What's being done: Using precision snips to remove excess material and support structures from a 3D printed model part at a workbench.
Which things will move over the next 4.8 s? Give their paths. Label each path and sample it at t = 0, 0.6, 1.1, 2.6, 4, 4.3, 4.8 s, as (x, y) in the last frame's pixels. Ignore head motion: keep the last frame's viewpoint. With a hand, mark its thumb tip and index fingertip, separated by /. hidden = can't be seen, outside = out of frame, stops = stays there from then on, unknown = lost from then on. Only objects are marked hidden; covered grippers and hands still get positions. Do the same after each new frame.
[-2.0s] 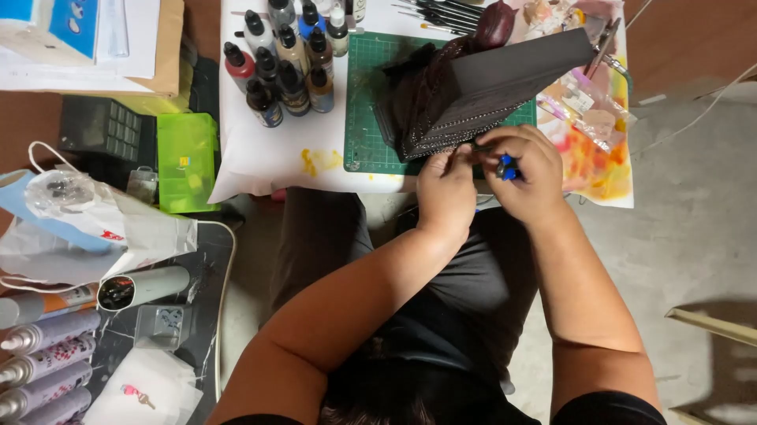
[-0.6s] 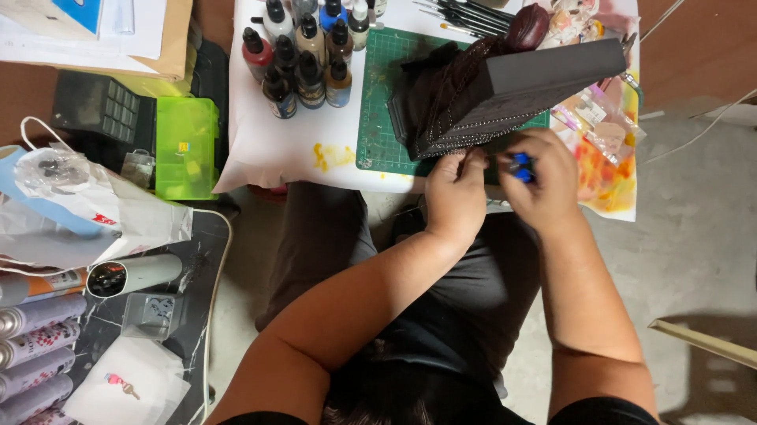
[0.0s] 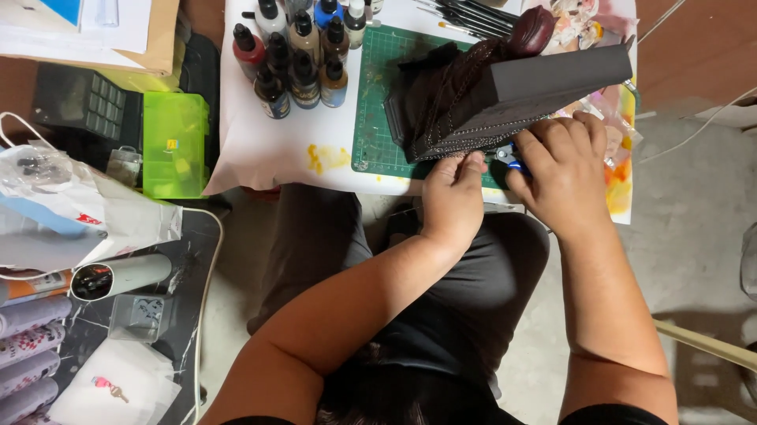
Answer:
blue-handled precision snips: (511, 161) (509, 162) (508, 163) (507, 168) (504, 173) (499, 175) (497, 178)
right hand: (516, 157)/(519, 135) (511, 159)/(514, 140) (510, 158)/(512, 140) (507, 168)/(506, 146) (500, 179)/(504, 157) (496, 183)/(504, 158) (497, 186)/(508, 161)

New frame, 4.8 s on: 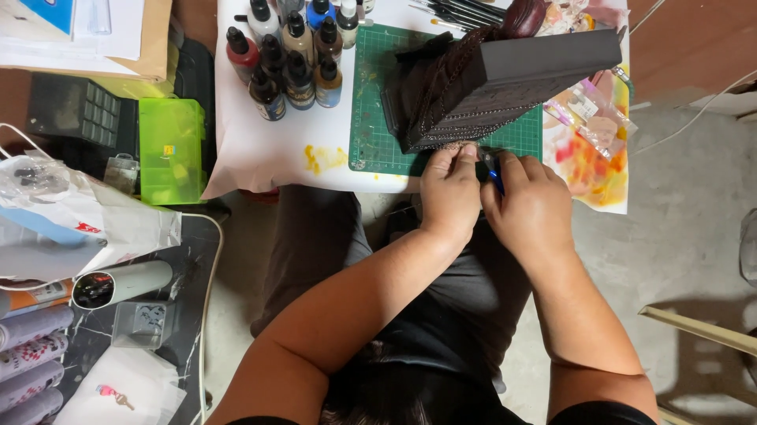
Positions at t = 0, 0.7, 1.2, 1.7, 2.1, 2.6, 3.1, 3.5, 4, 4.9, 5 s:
blue-handled precision snips: (493, 172) (492, 172) (493, 172) (492, 171) (492, 170) (491, 168) (491, 167) (491, 167) (494, 166) (505, 121) (497, 116)
thin metal chain: (454, 143) (454, 143) (454, 144) (455, 143) (454, 143) (455, 143) (454, 141) (454, 142) (459, 138) (473, 158) (478, 160)
left hand: (466, 142)/(472, 153) (468, 142)/(472, 152) (466, 143)/(472, 152) (468, 140)/(474, 150) (468, 141)/(474, 149) (467, 141)/(473, 150) (468, 138)/(475, 153) (471, 140)/(481, 159) (472, 149)/(484, 155) (484, 166)/(498, 165) (486, 171)/(500, 169)
right hand: (493, 181)/(503, 155) (493, 178)/(502, 154) (493, 179)/(505, 153) (493, 179)/(503, 153) (494, 179)/(506, 154) (493, 180)/(505, 158) (493, 175)/(504, 155) (494, 172)/(503, 154) (494, 174)/(505, 153) (503, 128)/(515, 104) (498, 122)/(512, 105)

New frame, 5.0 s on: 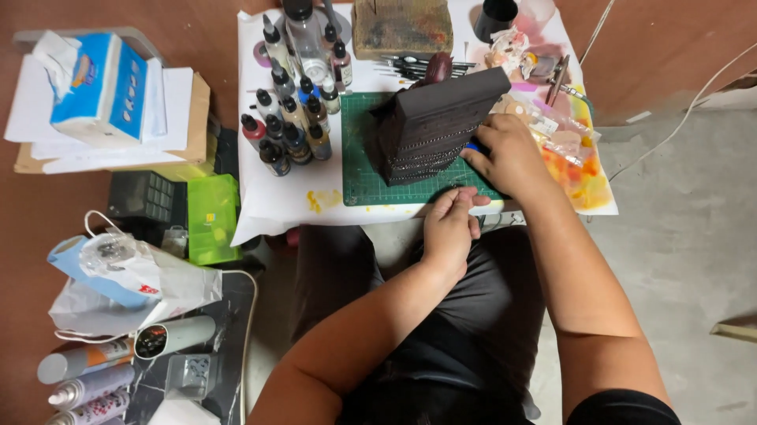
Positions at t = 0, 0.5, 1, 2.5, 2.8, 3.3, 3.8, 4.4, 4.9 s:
blue-handled precision snips: (472, 148) (492, 154) stops
dark red bust statue with black backdrop: (433, 126) (433, 126) (433, 126) (422, 134) (415, 132) (435, 130) (426, 127) (426, 122) (423, 114)
thin metal chain: (453, 185) (440, 205) (454, 210) (430, 213) (413, 211) (397, 213) (388, 228) (410, 225) (408, 232)
left hand: (461, 193)/(474, 190) (458, 217)/(470, 217) (470, 228)/(482, 229) (405, 112)/(430, 72) (378, 86)/(401, 64) (465, 164)/(412, 69) (434, 143)/(413, 68) (415, 142)/(407, 73) (405, 119)/(395, 52)
right hand: (467, 151)/(476, 136) (541, 321)/(527, 331) (493, 307)/(482, 294) (449, 222)/(444, 222) (430, 234)/(421, 230) (415, 238)/(407, 234) (395, 261)/(391, 260) (425, 261)/(416, 257) (424, 267)/(415, 269)

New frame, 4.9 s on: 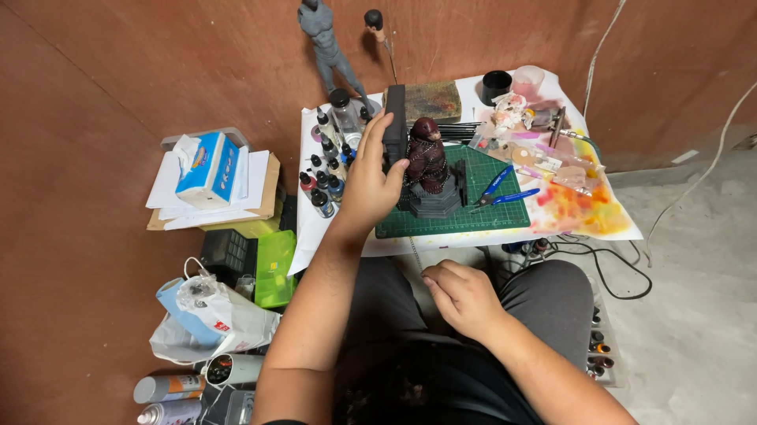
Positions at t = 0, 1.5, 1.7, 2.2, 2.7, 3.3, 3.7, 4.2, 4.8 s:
dark red bust statue with black backdrop: (423, 158) (421, 158) (421, 158) (416, 160) (412, 177) (412, 180) (411, 178) (411, 178) (421, 171)
thin metal chain: (415, 248) (396, 263) (396, 266) (396, 282) (442, 291) (446, 284) (531, 296) (547, 271) (414, 300)
left hand: (404, 160)/(390, 116) (401, 162)/(390, 116) (400, 163)/(390, 117) (400, 164)/(389, 117) (418, 166)/(412, 128) (430, 167)/(411, 126) stops
right hand: (429, 275)/(424, 280) (401, 323)/(399, 318) (402, 328)/(399, 325) (407, 350)/(403, 348) (472, 355)/(466, 349) (482, 343)/(480, 338) (566, 267)/(568, 273) (584, 224)/(581, 235) (432, 369)/(432, 368)

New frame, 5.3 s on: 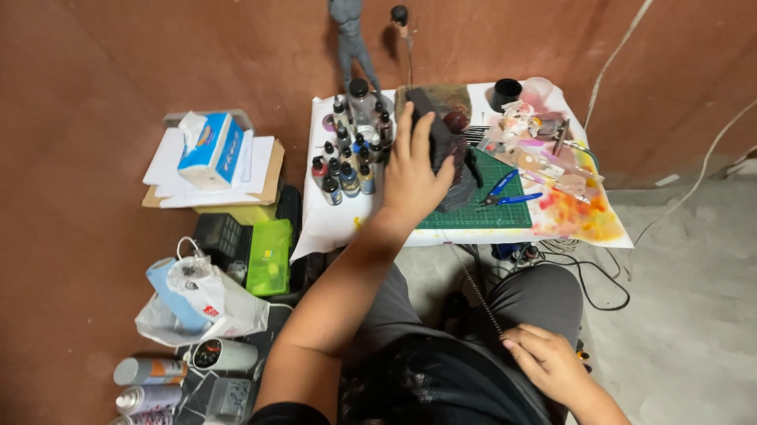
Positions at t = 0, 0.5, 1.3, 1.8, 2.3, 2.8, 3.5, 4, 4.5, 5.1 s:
dark red bust statue with black backdrop: (447, 151) (444, 156) (436, 160) (430, 158) (430, 160) (433, 161) (430, 163) (430, 162) (434, 160) (439, 156)
thin metal chain: (475, 286) (491, 273) (531, 228) (529, 198) (532, 180) (527, 181) (524, 182) (527, 185) (527, 179) (511, 155)
left hand: (450, 159)/(431, 117) (423, 152)/(415, 108) (413, 145)/(407, 103) (409, 142)/(402, 115) (404, 180)/(391, 146) (413, 176)/(394, 157) (414, 180)/(408, 159) (409, 178)/(411, 171) (411, 173)/(410, 161) (420, 168)/(427, 143)
right hand: (508, 346)/(501, 341) (542, 321)/(537, 316) (596, 248)/(596, 244) (594, 198)/(591, 203) (604, 173)/(597, 181) (585, 175)/(584, 181) (579, 174)/(581, 181) (582, 181)/(584, 189) (577, 179)/(575, 182) (554, 144)/(558, 148)

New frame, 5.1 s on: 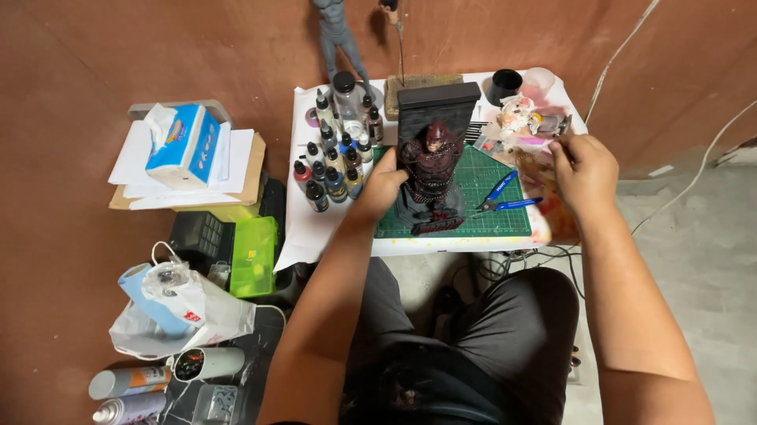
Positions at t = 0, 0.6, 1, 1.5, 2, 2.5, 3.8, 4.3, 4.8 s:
dark red bust statue with black backdrop: (432, 161) (437, 165) (433, 162) (434, 164) (434, 164) (445, 187) (432, 169) stops
thin metal chain: (509, 157) (481, 141) (477, 148) (469, 148) (471, 150) (475, 148) (505, 185) (492, 203) (500, 162)
left hand: (411, 172)/(419, 144) (412, 170)/(423, 146) (414, 162)/(425, 146) (412, 163)/(421, 146) (389, 180)/(391, 126) (502, 113)/(452, 84) (455, 97)/(462, 89) (455, 95)/(445, 102) (454, 97)/(443, 106)
right hand: (555, 146)/(559, 150) (503, 134)/(508, 130) (498, 150)/(503, 145) (484, 140)/(490, 136) (486, 143)/(495, 139) (494, 146)/(499, 142) (557, 180)/(572, 185) (538, 217)/(547, 227) (559, 139)/(573, 159)

